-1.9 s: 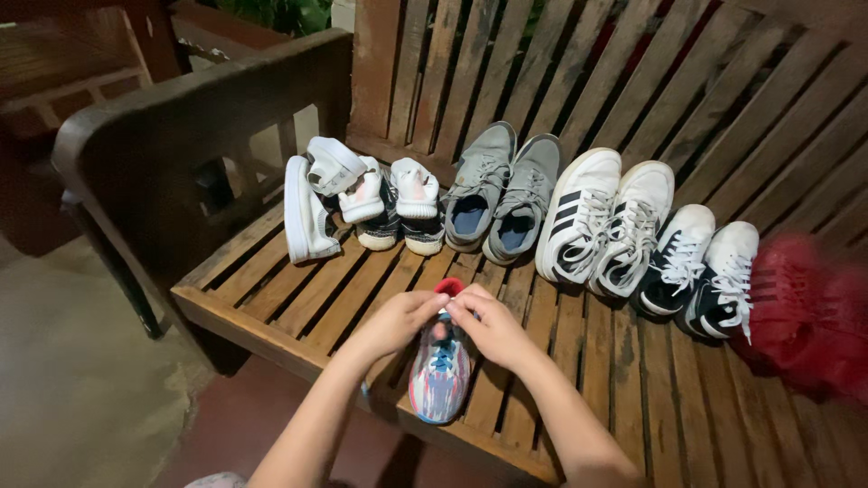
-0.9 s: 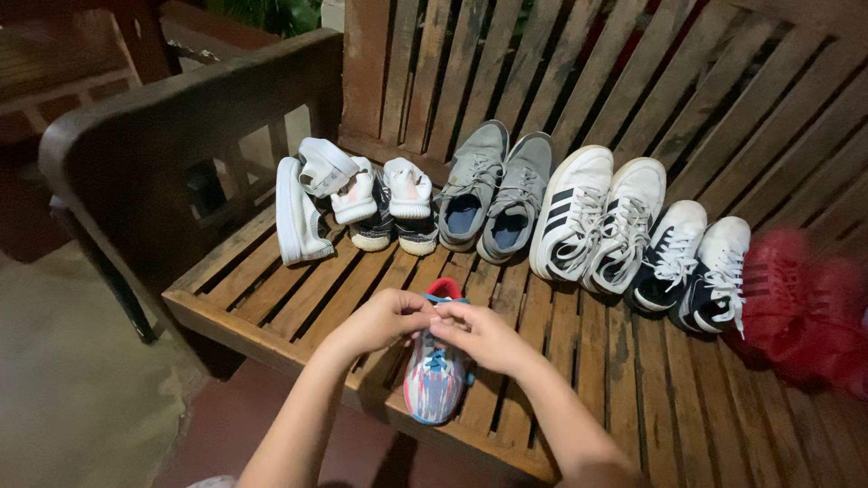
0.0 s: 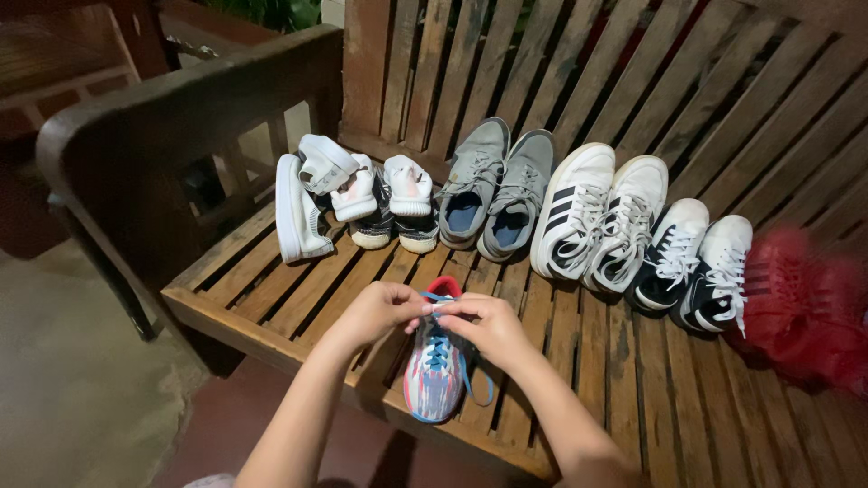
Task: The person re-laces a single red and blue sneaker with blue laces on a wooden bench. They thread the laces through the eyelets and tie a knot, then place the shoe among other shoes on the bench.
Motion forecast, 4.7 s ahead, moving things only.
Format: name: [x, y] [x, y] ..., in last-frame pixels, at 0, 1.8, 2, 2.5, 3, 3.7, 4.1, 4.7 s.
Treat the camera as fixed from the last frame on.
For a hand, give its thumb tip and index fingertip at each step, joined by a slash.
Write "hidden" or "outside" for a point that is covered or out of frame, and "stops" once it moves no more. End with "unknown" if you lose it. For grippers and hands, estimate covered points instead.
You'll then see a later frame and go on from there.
left hand: [428, 309]/[425, 318] [269, 244]/[271, 247] [263, 250]/[246, 237] [421, 317]/[416, 305] [393, 287]/[381, 277] [419, 316]/[422, 307] [401, 305]/[387, 304] [404, 310]/[384, 324]
right hand: [443, 325]/[440, 312] [462, 297]/[455, 294] [477, 300]/[472, 288] [469, 324]/[468, 314] [465, 314]/[463, 303] [446, 298]/[441, 297] [462, 303]/[473, 312] [458, 308]/[456, 323]

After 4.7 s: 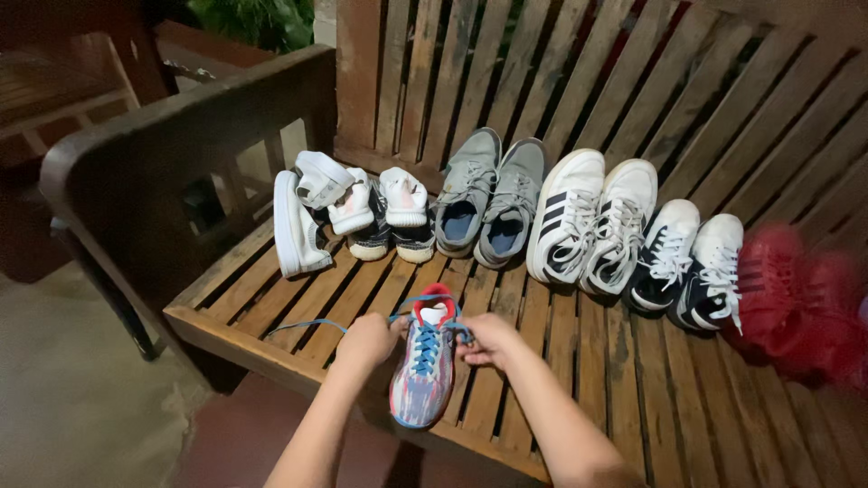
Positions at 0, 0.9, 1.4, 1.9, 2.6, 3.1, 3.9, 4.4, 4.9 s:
red and blue patterned sneaker with blue laces: [425, 361] [425, 380] [429, 368] [427, 360] [427, 358] [428, 358] [426, 367] stops
left hand: [404, 321]/[385, 336] [459, 302]/[458, 303] [438, 311]/[448, 288] [408, 271]/[410, 270] [407, 332]/[400, 313] [398, 314]/[394, 319] [434, 310]/[434, 287] [435, 319]/[431, 304] [427, 317]/[425, 306]
right hand: [459, 317]/[457, 332] [456, 277]/[448, 280] [467, 280]/[469, 277] [471, 288]/[470, 291] [467, 334]/[473, 315] [467, 325]/[473, 322] [439, 301]/[436, 302] [446, 296]/[445, 301] [438, 317]/[435, 318]

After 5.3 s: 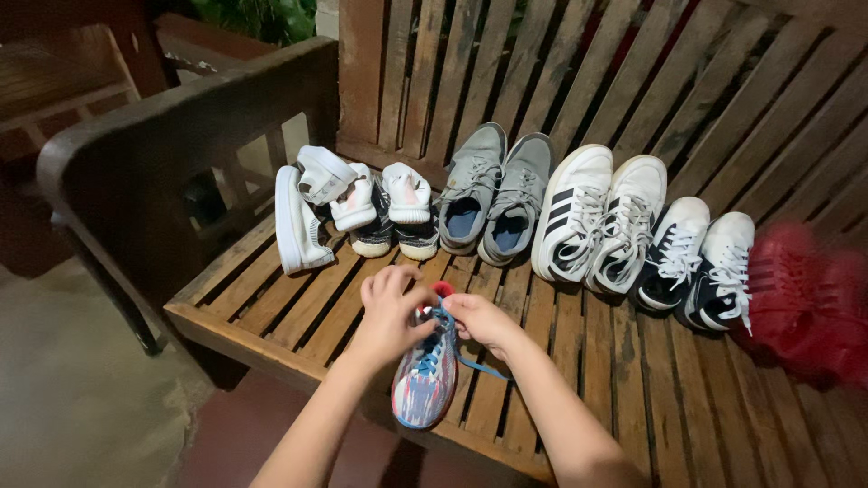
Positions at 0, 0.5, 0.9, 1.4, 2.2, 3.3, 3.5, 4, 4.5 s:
red and blue patterned sneaker with blue laces: [426, 366] [425, 360] [426, 359] [429, 356] [426, 353] outside outside outside outside
left hand: [430, 327]/[430, 304] [400, 313]/[395, 306] [407, 310]/[405, 311] [396, 333]/[395, 339] [440, 395]/[406, 325] [665, 223]/[653, 166] [709, 252]/[682, 202] [726, 336]/[706, 294] [787, 403]/[756, 340]
right hand: [444, 302]/[442, 317] [457, 295]/[447, 296] [461, 295]/[458, 301] [489, 289]/[483, 293] [433, 312]/[439, 313] [725, 276]/[705, 269] [765, 292]/[751, 287] [783, 293]/[767, 287] [794, 286]/[798, 295]

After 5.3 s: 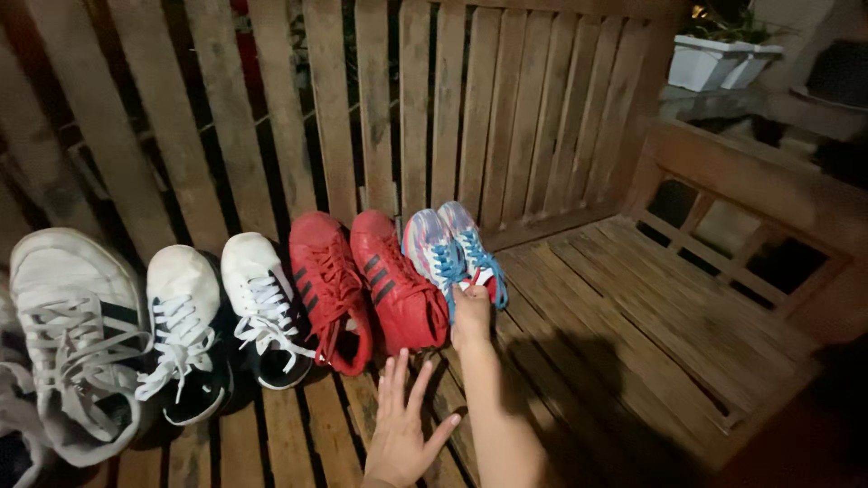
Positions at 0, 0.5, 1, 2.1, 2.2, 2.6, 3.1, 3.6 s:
red and blue patterned sneaker with blue laces: [438, 260] [499, 255] stops
red and blue patterned sneaker with blue laces: [472, 249] [501, 248] [529, 251] hidden hidden hidden hidden hidden
left hand: [456, 417]/[425, 360] [473, 405]/[445, 346] [495, 398]/[466, 338] [371, 395]/[337, 335] [359, 382]/[322, 311] [259, 367]/[227, 290] [77, 410]/outside [6, 412]/outside
right hand: [456, 285]/[462, 292] [500, 299]/[511, 287] [525, 303]/[536, 294] [403, 348]/[441, 298] [313, 346]/[344, 283] [282, 343]/[296, 256] [514, 346]/[593, 300] [415, 349]/[487, 312]

